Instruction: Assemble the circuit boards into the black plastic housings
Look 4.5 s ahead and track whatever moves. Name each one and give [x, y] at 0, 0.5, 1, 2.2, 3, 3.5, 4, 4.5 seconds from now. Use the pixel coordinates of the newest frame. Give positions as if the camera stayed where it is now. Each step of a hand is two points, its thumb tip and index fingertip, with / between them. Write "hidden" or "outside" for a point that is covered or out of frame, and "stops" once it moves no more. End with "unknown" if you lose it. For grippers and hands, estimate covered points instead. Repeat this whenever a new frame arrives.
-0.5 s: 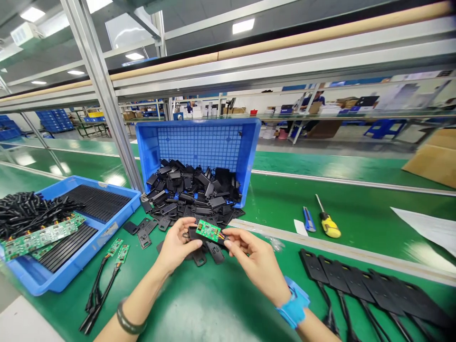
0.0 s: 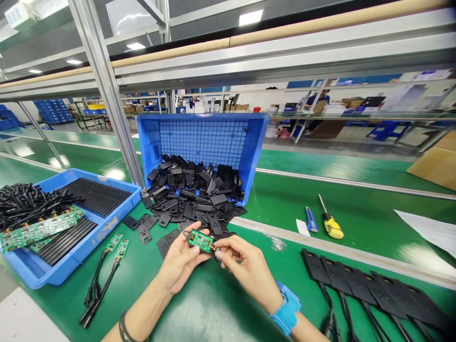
green circuit board with cables: [201, 240] [193, 248] [193, 248] [205, 259] [206, 260] [205, 258] [203, 248] [205, 249]
black plastic housing base: [197, 240] [191, 246] [191, 246] [203, 261] [203, 261] [204, 260] [203, 247] [206, 248]
black plastic housing cover: hidden hidden hidden hidden hidden hidden [235, 226] [220, 226]
left hand: [201, 247]/[199, 224] [197, 241]/[196, 237] [197, 242]/[195, 237] [211, 266]/[217, 265] [211, 266]/[217, 265] [213, 258]/[213, 253] [214, 257]/[210, 243] [219, 265]/[213, 247]
right hand: [217, 250]/[213, 248] [206, 262]/[213, 270] [206, 259]/[213, 274] [213, 257]/[209, 259] [212, 257]/[210, 259] [228, 248]/[227, 251] [233, 228]/[236, 229] [223, 225]/[221, 212]

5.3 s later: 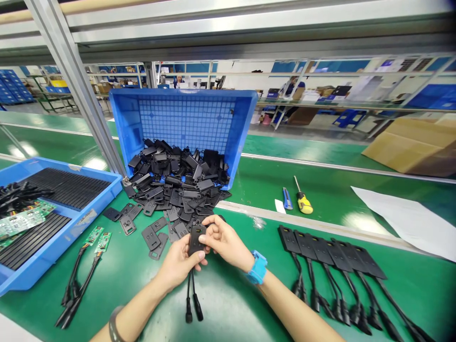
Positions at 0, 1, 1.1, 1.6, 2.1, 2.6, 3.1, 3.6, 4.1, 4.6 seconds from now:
green circuit board with cables: [103, 242] [103, 242] [103, 242] [92, 255] [164, 238] [208, 203] [191, 225] [180, 233] [180, 236] [181, 237]
black plastic housing cover: [198, 238] [271, 236] [273, 234] [278, 238] stops
black plastic housing base: hidden hidden hidden hidden hidden hidden [183, 223] [179, 231] [179, 233] [180, 234]
left hand: [209, 252]/[208, 240] [207, 257]/[209, 232] [205, 269]/[212, 245] [84, 277]/[88, 268] [153, 224]/[160, 214] [169, 184]/[171, 182] [190, 232]/[183, 207] [184, 228]/[185, 219] [185, 230]/[182, 224] [186, 232]/[183, 224]
right hand: [200, 235]/[201, 225] [262, 228]/[266, 223] [270, 231]/[274, 228] [222, 250]/[217, 241] [185, 247]/[179, 239] [218, 221]/[209, 217] [210, 231]/[211, 231] [196, 239]/[200, 244] [189, 247]/[197, 255] [189, 244]/[199, 254]

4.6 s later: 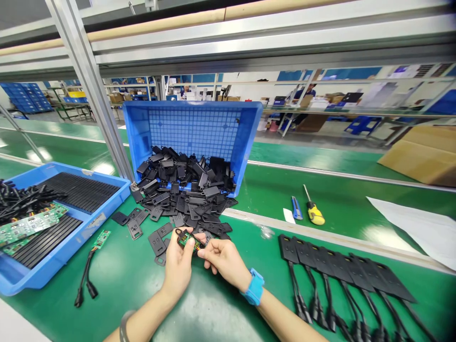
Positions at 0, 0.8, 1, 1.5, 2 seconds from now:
green circuit board with cables: [189, 241] [200, 251] [204, 254] [202, 246] [198, 240]
black plastic housing base: [187, 239] [197, 253] [198, 255] [200, 245] [198, 240]
left hand: [193, 237]/[190, 229] [205, 258]/[210, 250] [209, 260]/[212, 255] [210, 248]/[208, 241] [209, 249]/[206, 239]
right hand: [195, 249]/[205, 260] [205, 249]/[203, 251] [204, 251]/[206, 253] [263, 223]/[263, 226] [230, 217]/[223, 216]

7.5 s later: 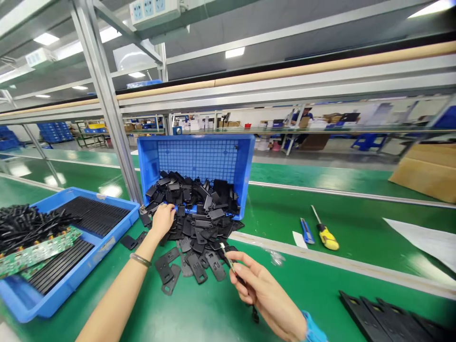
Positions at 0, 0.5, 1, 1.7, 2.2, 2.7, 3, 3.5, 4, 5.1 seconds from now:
green circuit board with cables: [226, 254] [225, 234] [218, 246] [208, 266] [202, 271] [202, 270] [201, 273] [210, 281] stops
black plastic housing base: hidden hidden hidden [204, 266] [200, 269] [199, 268] [200, 269] [208, 283] stops
right hand: [233, 261]/[226, 258] [235, 242]/[225, 236] [228, 254]/[220, 243] [223, 276]/[213, 267] [216, 283]/[218, 276] [214, 282]/[224, 297] [213, 281]/[223, 296] [220, 280]/[214, 280] [220, 280]/[216, 282] [234, 264]/[235, 268]

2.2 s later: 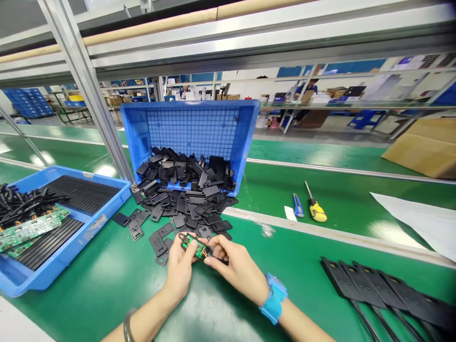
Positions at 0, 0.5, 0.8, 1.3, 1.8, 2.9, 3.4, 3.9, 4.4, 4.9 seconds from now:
green circuit board with cables: [193, 246] [192, 246] [192, 248] [201, 255] [204, 255] [201, 255] [201, 244] [204, 245] [204, 251] hidden
black plastic housing base: [191, 244] [190, 244] [191, 245] [199, 257] [201, 257] [201, 256] [201, 244] [204, 243] [204, 253] [208, 254]
black plastic housing cover: hidden hidden hidden hidden hidden hidden [230, 224] [218, 229] [212, 244] [210, 248]
left hand: [197, 240]/[195, 236] [195, 240]/[192, 236] [196, 242]/[192, 237] [213, 256]/[213, 258] [211, 260]/[214, 262] [210, 252]/[210, 250] [210, 246]/[211, 241] [216, 256]/[213, 245] [219, 259]/[218, 249] [223, 269]/[221, 252]
right hand: [207, 256]/[209, 250] [205, 255]/[214, 268] [204, 254]/[213, 266] [210, 254]/[204, 254] [211, 253]/[207, 256] [225, 238]/[226, 241] [235, 225]/[231, 223] [224, 239]/[222, 214] [219, 242]/[215, 233] [217, 243]/[213, 235]

